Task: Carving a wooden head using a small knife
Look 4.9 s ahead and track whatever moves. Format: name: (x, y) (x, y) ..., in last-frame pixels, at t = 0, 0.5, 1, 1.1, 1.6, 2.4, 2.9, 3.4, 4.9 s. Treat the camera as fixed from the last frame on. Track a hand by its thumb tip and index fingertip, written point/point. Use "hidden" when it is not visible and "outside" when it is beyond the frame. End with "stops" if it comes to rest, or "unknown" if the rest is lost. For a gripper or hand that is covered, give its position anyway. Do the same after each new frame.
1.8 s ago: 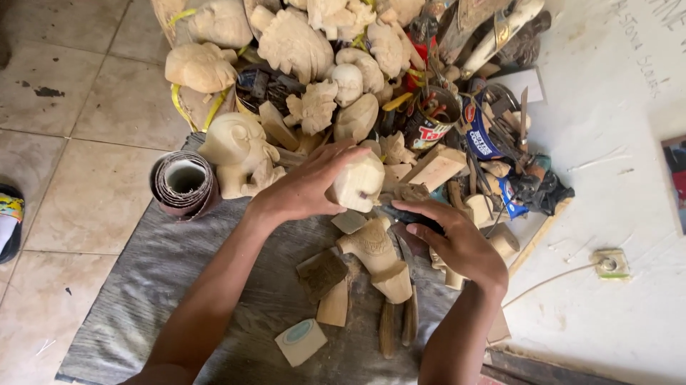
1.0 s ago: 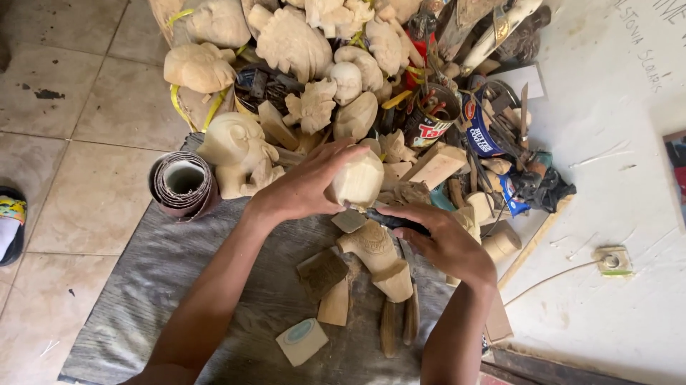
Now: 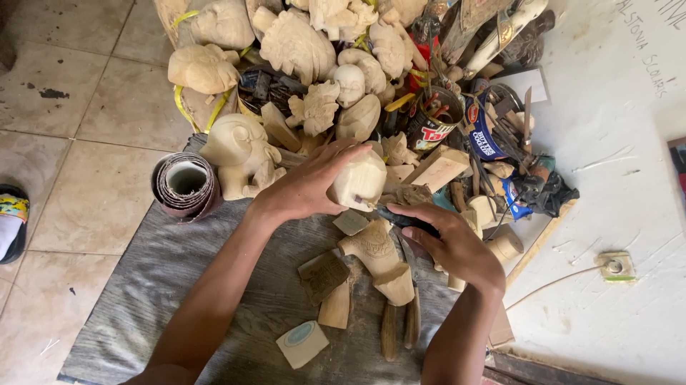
pale faceted wooden head block: (359, 180) (360, 180) (360, 180) (360, 179) (359, 176) (347, 168) (347, 172) (352, 176) (352, 181)
black handheld carving tool: (406, 220) (408, 219) (403, 223) (405, 211) (400, 198) (420, 199) (421, 199) (422, 196) (408, 207)
left hand: (342, 211)/(368, 143) (341, 211)/(367, 144) (341, 211)/(367, 146) (342, 208)/(365, 142) (344, 206)/(355, 141) (348, 213)/(353, 140) (348, 194)/(345, 134) (353, 201)/(346, 135) (363, 200)/(341, 147)
right hand: (406, 234)/(388, 209) (407, 233)/(389, 207) (400, 234)/(383, 208) (402, 222)/(384, 192) (400, 208)/(386, 180) (414, 212)/(405, 179) (418, 212)/(409, 181) (418, 205)/(408, 177) (404, 218)/(391, 186)

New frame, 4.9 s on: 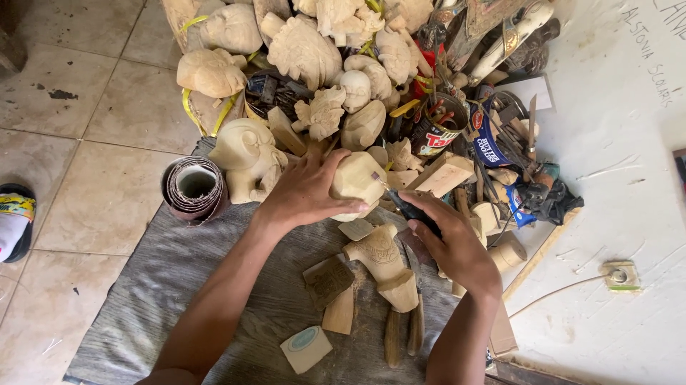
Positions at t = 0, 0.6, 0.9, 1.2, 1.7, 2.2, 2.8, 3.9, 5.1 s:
left hand: (369, 204)/(347, 151) (371, 219)/(355, 156) (370, 217)/(354, 152) (368, 225)/(354, 160) (370, 222)/(353, 160) stops

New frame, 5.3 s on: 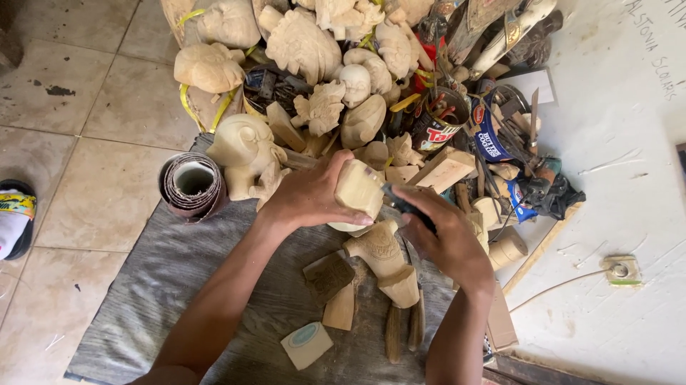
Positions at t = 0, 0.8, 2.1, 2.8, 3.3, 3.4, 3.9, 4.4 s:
black handheld carving tool: (407, 206) (396, 190) (405, 203) (407, 207) (412, 206) (406, 210) (416, 203) (407, 208)
left hand: (372, 220)/(352, 159) (370, 209)/(347, 154) (360, 229)/(351, 158) (359, 236)/(352, 162) stops
right hand: (404, 216)/(385, 189) (370, 220)/(398, 163) (401, 218)/(397, 189) (401, 219)/(391, 190) (405, 217)/(396, 189) (402, 224)/(388, 194) (410, 215)/(400, 188) (401, 219)/(388, 190)

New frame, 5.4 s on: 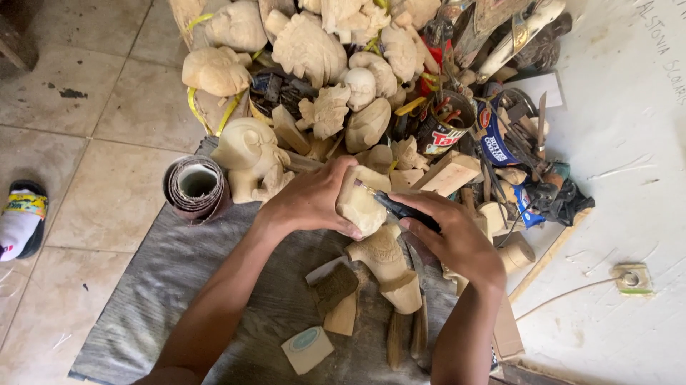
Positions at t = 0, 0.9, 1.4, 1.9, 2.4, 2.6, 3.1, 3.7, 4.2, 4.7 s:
black handheld carving tool: (404, 210) (414, 205) (407, 213) (415, 212) (414, 217) (416, 218) (410, 220) (403, 221) (406, 211) (406, 217)
right hand: (402, 219)/(388, 192) (408, 215)/(392, 189) (404, 220)/(388, 196) (411, 218)/(395, 192) (408, 227)/(394, 203) (409, 228)/(394, 201) (405, 233)/(391, 206) (399, 232)/(384, 205) (407, 220)/(388, 192) (403, 225)/(386, 197)

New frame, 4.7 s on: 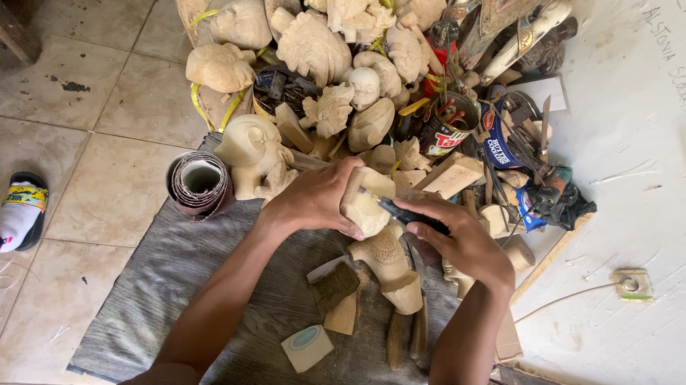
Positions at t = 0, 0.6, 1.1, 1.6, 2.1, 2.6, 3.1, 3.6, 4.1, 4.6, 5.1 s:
black handheld carving tool: (409, 216) (418, 206) (423, 209) (424, 206) (420, 219) (410, 226) (412, 214) (418, 201) (416, 207) (427, 205) (429, 209)
left hand: (360, 238)/(360, 168) (362, 238)/(361, 168) (359, 237)/(360, 168) (365, 241)/(373, 169) (366, 238)/(371, 169) (365, 238)/(369, 168) (364, 236)/(367, 166) (361, 230)/(360, 159) (358, 229)/(354, 158) stops
right hand: (407, 225)/(390, 196) (414, 216)/(399, 187) (422, 219)/(406, 193) (420, 216)/(407, 184) (417, 230)/(400, 197) (409, 239)/(392, 210) (407, 225)/(393, 197) (413, 209)/(400, 183) (413, 216)/(396, 191) (417, 217)/(405, 187) (420, 221)/(408, 190)

